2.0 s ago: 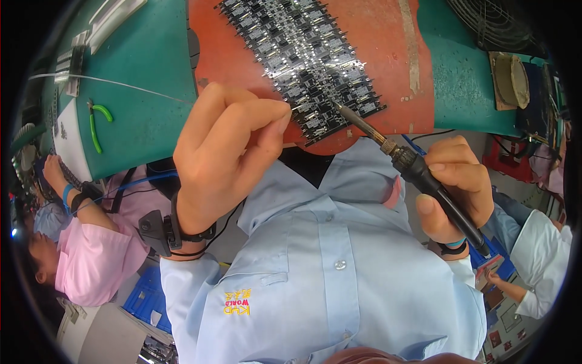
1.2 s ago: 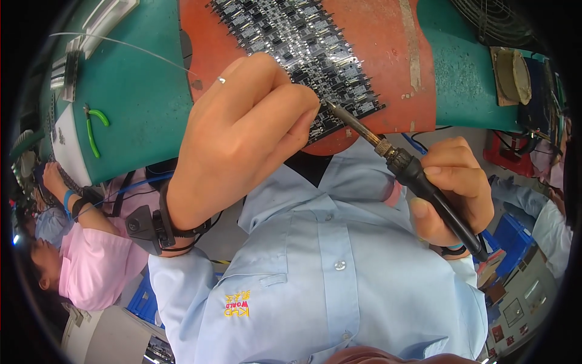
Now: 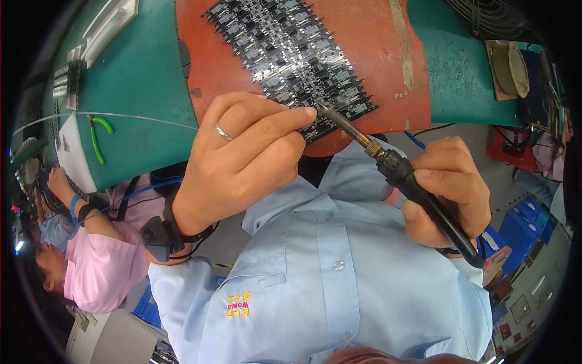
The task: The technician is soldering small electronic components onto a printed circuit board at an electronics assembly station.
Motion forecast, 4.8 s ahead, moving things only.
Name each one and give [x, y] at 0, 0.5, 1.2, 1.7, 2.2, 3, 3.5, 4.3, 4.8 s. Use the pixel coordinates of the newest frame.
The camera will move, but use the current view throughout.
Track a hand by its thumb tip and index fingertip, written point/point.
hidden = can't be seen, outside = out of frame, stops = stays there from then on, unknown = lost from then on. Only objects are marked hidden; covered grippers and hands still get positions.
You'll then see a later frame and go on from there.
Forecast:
black soldering iron: [398, 173] [392, 170] [421, 196] [416, 188] [410, 187] [408, 199] [417, 202] [433, 206] [473, 188]
thin silver solder wire: [159, 120] [157, 129] [136, 100] [158, 120] [159, 101] [161, 88] [158, 112] [159, 112] [151, 100]
left hand: [283, 144]/[287, 141] [279, 143]/[286, 140] [267, 130]/[278, 113] [277, 134]/[314, 106] [293, 130]/[326, 100] [294, 126]/[303, 108] [299, 128]/[301, 120] [299, 131]/[301, 124] [279, 127]/[279, 113]
right hand: [401, 197]/[422, 175] [402, 199]/[427, 173] [419, 205]/[443, 175] [414, 210]/[440, 181] [407, 206]/[429, 182] [403, 207]/[424, 190] unknown

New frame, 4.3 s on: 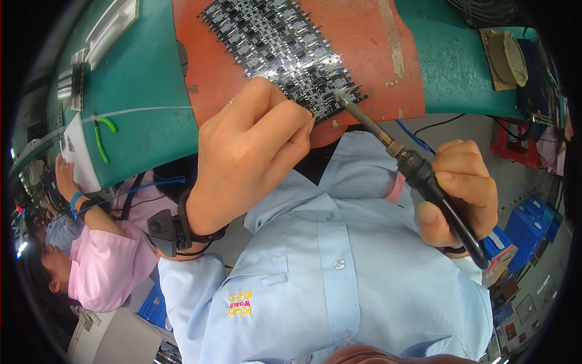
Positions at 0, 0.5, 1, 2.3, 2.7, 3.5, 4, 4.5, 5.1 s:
black circuit board panel: [283, 52] [283, 52] [286, 41] [370, 58] [186, 180] [164, 222] [173, 225] [171, 215] [176, 201]
black soldering iron: [416, 172] [458, 150] [527, 170] hidden hidden hidden hidden hidden hidden
thin silver solder wire: [159, 107] [152, 96] [113, 91] stops
green-handled cutters: [100, 130] [100, 130] [100, 130] [100, 130] [100, 130] [135, 86] [138, 85] [77, 234] [278, 175]
left hand: [295, 125]/[296, 117] [274, 120]/[273, 107] [291, 143]/[304, 108] [207, 73]/[232, 69] [174, 275]/[134, 151] [160, 263]/[149, 185] [173, 270]/[152, 180] [157, 273]/[148, 174] [180, 280]/[149, 133]
right hand: [411, 203]/[439, 176] [430, 183]/[456, 160] [482, 171]/[498, 150] [485, 56]/[430, 45] [184, 111]/[196, 144] [138, 81]/[133, 63] [152, 99]/[139, 69] [104, 267]/[100, 208] [335, 183]/[292, 122]

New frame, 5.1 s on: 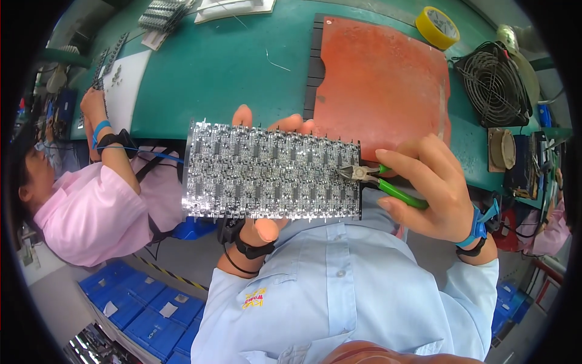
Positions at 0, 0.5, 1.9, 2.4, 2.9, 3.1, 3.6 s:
black circuit board panel: [273, 173] [280, 172] [285, 185] [290, 174] [278, 174] [279, 177] [275, 184]
green-handled cutters: [377, 178] [375, 180] [380, 184] [378, 184] [371, 178] [369, 180] [364, 181]
left hand: [261, 243]/[244, 109] [270, 242]/[255, 109] [288, 268]/[251, 113] [289, 241]/[265, 110] [271, 232]/[255, 114] [272, 242]/[253, 115] [281, 248]/[248, 118]
right hand: [387, 202]/[385, 153] [388, 199]/[383, 156] [391, 197]/[389, 165] [390, 201]/[387, 167] [386, 195]/[380, 161] [384, 196]/[378, 160] [379, 201]/[374, 162]

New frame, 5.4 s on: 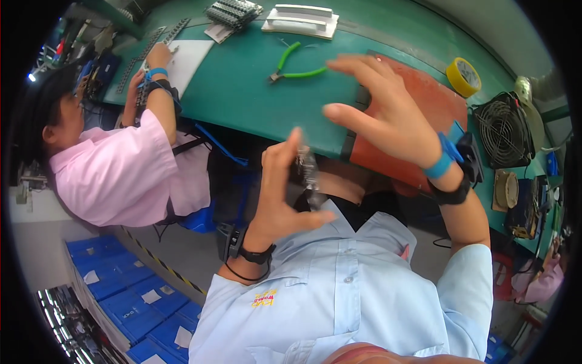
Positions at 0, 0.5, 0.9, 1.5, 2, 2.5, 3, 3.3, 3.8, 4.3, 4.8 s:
black circuit board panel: [309, 175] [394, 174] [420, 175] [420, 173] [417, 170] [413, 172] [412, 172] [413, 168] [411, 170] [410, 170] [371, 83]
left hand: [330, 220]/[291, 131] [369, 194]/[348, 120] [364, 164]/[362, 123] [372, 158]/[375, 129] [369, 150]/[375, 126] [370, 158]/[371, 126] [364, 165]/[366, 128] [356, 156]/[353, 120] [351, 156]/[351, 124] [356, 155]/[359, 126] [292, 109]/[292, 85]
right hand: [340, 108]/[338, 71] [439, 179]/[418, 166] [459, 173]/[438, 163] [462, 169]/[439, 158] [459, 165]/[438, 151] [455, 165]/[438, 152] [454, 175]/[440, 159] [462, 170]/[441, 159] [453, 169]/[438, 178] [451, 171]/[436, 172] [459, 176]/[433, 149]

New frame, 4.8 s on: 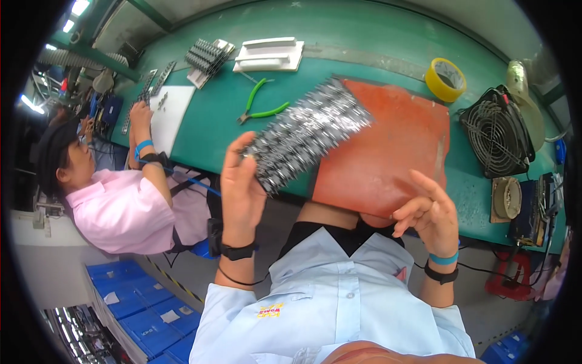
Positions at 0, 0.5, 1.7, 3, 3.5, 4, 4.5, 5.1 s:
black circuit board panel: [305, 133] [289, 24] [374, 61] [379, 64] stops
black circuit board panel: hidden hidden hidden hidden [193, 52] [185, 88] [333, 157] [397, 167]
left hand: [253, 157]/[255, 130] [262, 50]/[256, 39] [344, 45]/[342, 41] [227, 48]/[204, 42] [217, 49]/[201, 41] [195, 100]/[173, 80] [325, 202]/[326, 151] [388, 206]/[399, 161]
right hand: [438, 202]/[413, 171] [430, 219]/[411, 177] [425, 210]/[409, 172] [437, 215]/[420, 178] [437, 218]/[419, 177] [430, 217]/[413, 174] [424, 216]/[422, 177] [434, 228]/[446, 196]

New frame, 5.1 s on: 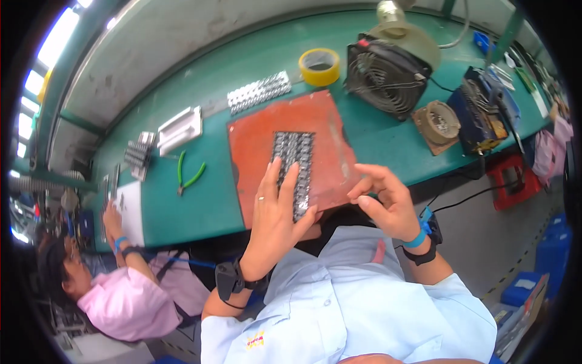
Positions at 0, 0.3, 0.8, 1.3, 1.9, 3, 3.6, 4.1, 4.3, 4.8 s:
black soldering iron: [505, 114] [505, 114] [505, 114] [505, 114] [505, 114] [505, 114] [505, 114] [505, 114] [505, 114] [485, 163]
thin silver solder wire: hidden [138, 157] [138, 157] [138, 157] hidden hidden [212, 228] [218, 249] [201, 224] [177, 183]
left hand: [311, 207]/[294, 166] [311, 214]/[298, 174] [311, 211]/[286, 162] [316, 224]/[290, 173] [228, 195]/[214, 175] [184, 176]/[177, 174] [302, 250]/[295, 249] [316, 261]/[315, 259] [293, 239]/[291, 240] [261, 143]/[259, 141]
right hand: [360, 201]/[353, 168] [354, 205]/[345, 170] [321, 229]/[309, 203] [330, 226]/[316, 207] [353, 211]/[338, 193] [349, 210]/[340, 191] [307, 256]/[316, 247] [495, 173]/[480, 159] [527, 139]/[510, 118] [488, 173]/[492, 158]

